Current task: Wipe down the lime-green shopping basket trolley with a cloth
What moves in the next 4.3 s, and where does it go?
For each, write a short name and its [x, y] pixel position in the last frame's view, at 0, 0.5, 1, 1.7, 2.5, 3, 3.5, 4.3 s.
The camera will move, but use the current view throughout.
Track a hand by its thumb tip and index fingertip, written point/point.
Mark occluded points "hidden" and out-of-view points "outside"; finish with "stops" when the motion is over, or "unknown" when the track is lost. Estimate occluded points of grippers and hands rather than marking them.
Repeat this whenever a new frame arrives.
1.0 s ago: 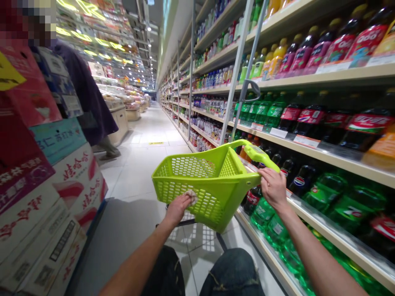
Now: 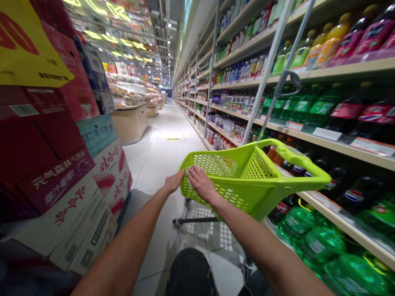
lime-green shopping basket trolley: [240, 185] [237, 183] [241, 185] [240, 179] [241, 180] [251, 186] [249, 185] [239, 184]
white wiping cloth: [191, 171] [194, 177] [216, 184] [238, 187] [267, 185] [293, 182] [287, 182] [311, 167]
right hand: [191, 182]/[187, 177] [194, 193]/[190, 189] [215, 197]/[210, 192] [239, 201]/[232, 196] [271, 198]/[262, 190] [297, 184]/[288, 177] [276, 184]/[276, 176] [307, 177]/[302, 167]

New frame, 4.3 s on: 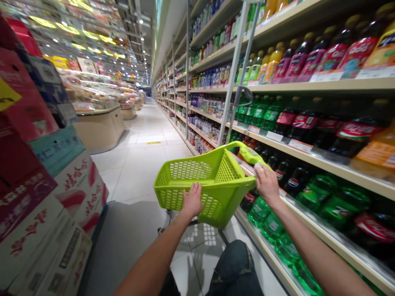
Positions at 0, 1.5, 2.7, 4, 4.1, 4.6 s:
lime-green shopping basket trolley: [207, 187] [211, 184] [210, 182] [213, 180] stops
white wiping cloth: [257, 168] [229, 174] [241, 169] [218, 175] [218, 174] [207, 178]
left hand: [200, 204]/[201, 184] [200, 201]/[200, 184] [191, 203]/[191, 185] [185, 203]/[186, 187] stops
right hand: [255, 176]/[252, 168] [236, 182]/[229, 173] [242, 176]/[237, 169] [220, 182]/[213, 176] [220, 182]/[213, 176] [209, 186]/[203, 177]

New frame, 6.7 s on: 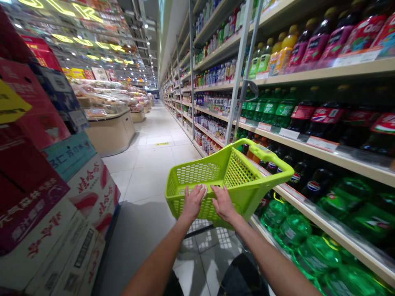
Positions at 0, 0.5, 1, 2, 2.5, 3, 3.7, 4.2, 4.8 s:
lime-green shopping basket trolley: [219, 184] [221, 186] [222, 186] [212, 183] [204, 180] [203, 181] stops
white wiping cloth: [203, 191] [203, 193] [202, 193] [184, 201] [196, 201] [188, 201] [200, 199] [197, 198] [193, 214]
left hand: [196, 196]/[204, 189] [196, 198]/[204, 191] [194, 198]/[202, 192] [178, 207]/[186, 199] [188, 207]/[197, 202] [182, 208]/[191, 202] [199, 208]/[205, 201] [190, 206]/[198, 198] [186, 222]/[193, 211]
right hand: [214, 199]/[210, 187] [215, 203]/[210, 190] [216, 203]/[210, 191] [212, 199]/[206, 191] [207, 194]/[205, 187] [212, 198]/[210, 191] [212, 204]/[209, 192] stops

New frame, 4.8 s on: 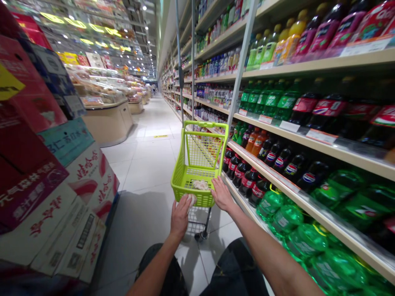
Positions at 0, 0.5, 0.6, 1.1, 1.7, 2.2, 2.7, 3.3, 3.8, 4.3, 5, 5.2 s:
lime-green shopping basket trolley: [199, 169] [200, 167] [202, 167] [202, 168] [203, 168] [203, 168] [203, 168] [204, 168] [207, 167] [204, 166] [196, 165] [197, 166]
white wiping cloth: [192, 200] [211, 198] [211, 196] [203, 205] [183, 179] [191, 185] [187, 183] [188, 182] [201, 185] [206, 184] [210, 178] [186, 164]
left hand: [185, 207]/[192, 197] [207, 210]/[214, 203] [209, 208]/[216, 203] [204, 210]/[210, 205] [180, 183]/[184, 175] [192, 187]/[197, 183] [185, 188]/[191, 183] [186, 187]/[191, 184] [207, 191]/[208, 191] [204, 190]/[210, 185] [204, 187]/[212, 182] [183, 172]/[191, 167]
right hand: [212, 189]/[212, 180] [215, 186]/[213, 179] [216, 185]/[214, 179] [217, 186]/[214, 180] [219, 184]/[218, 175] [219, 184]/[218, 175] [217, 185]/[217, 176] [211, 190]/[211, 180] [216, 194]/[213, 185] [226, 191]/[222, 186] [217, 188]/[215, 183] [223, 190]/[222, 183]

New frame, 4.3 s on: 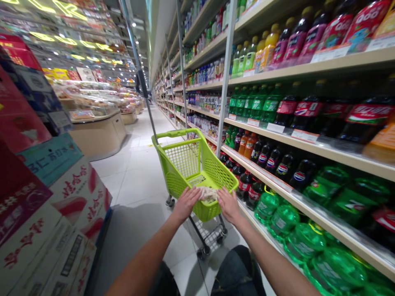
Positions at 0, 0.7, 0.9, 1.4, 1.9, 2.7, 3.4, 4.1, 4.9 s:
white wiping cloth: [199, 192] [202, 186] [177, 174] [171, 170] [163, 163] [173, 193] [205, 183] [226, 195] [236, 207]
left hand: [196, 200]/[203, 193] [196, 196]/[205, 190] [174, 182]/[182, 176] [170, 175]/[178, 170] [163, 171]/[169, 164] [166, 196]/[175, 187] [198, 191]/[207, 185] [221, 206]/[230, 200] [238, 215]/[246, 214]
right hand: [219, 198]/[216, 193] [210, 196]/[208, 190] [216, 197]/[215, 190] [226, 195]/[223, 193] [235, 191]/[232, 196] [240, 191]/[241, 197] [241, 190]/[240, 196] [245, 189]/[238, 189] [254, 182]/[245, 180]

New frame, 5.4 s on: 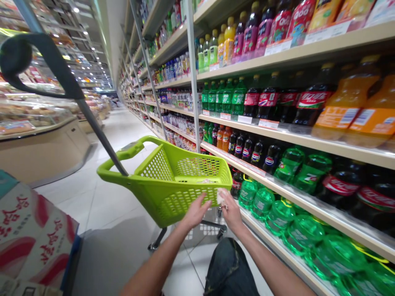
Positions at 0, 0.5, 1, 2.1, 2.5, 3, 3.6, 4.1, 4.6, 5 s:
white wiping cloth: [221, 196] [212, 188] [195, 184] [167, 191] [156, 192] [126, 183] [151, 182] [177, 183] [219, 180] [196, 182]
left hand: [208, 199]/[209, 193] [169, 195]/[172, 179] [166, 198]/[170, 181] [128, 194]/[135, 178] [111, 193]/[117, 175] [104, 195]/[116, 176] [100, 199]/[114, 177] [139, 197]/[147, 180] [142, 197]/[149, 180] [146, 197]/[153, 181]
right hand: [222, 202]/[217, 191] [215, 198]/[207, 190] [197, 199]/[189, 194] [169, 203]/[162, 199] [155, 204]/[148, 200] [130, 198]/[121, 195] [157, 186]/[148, 179] [183, 189]/[174, 182] [221, 186]/[214, 178] [201, 190]/[191, 183]

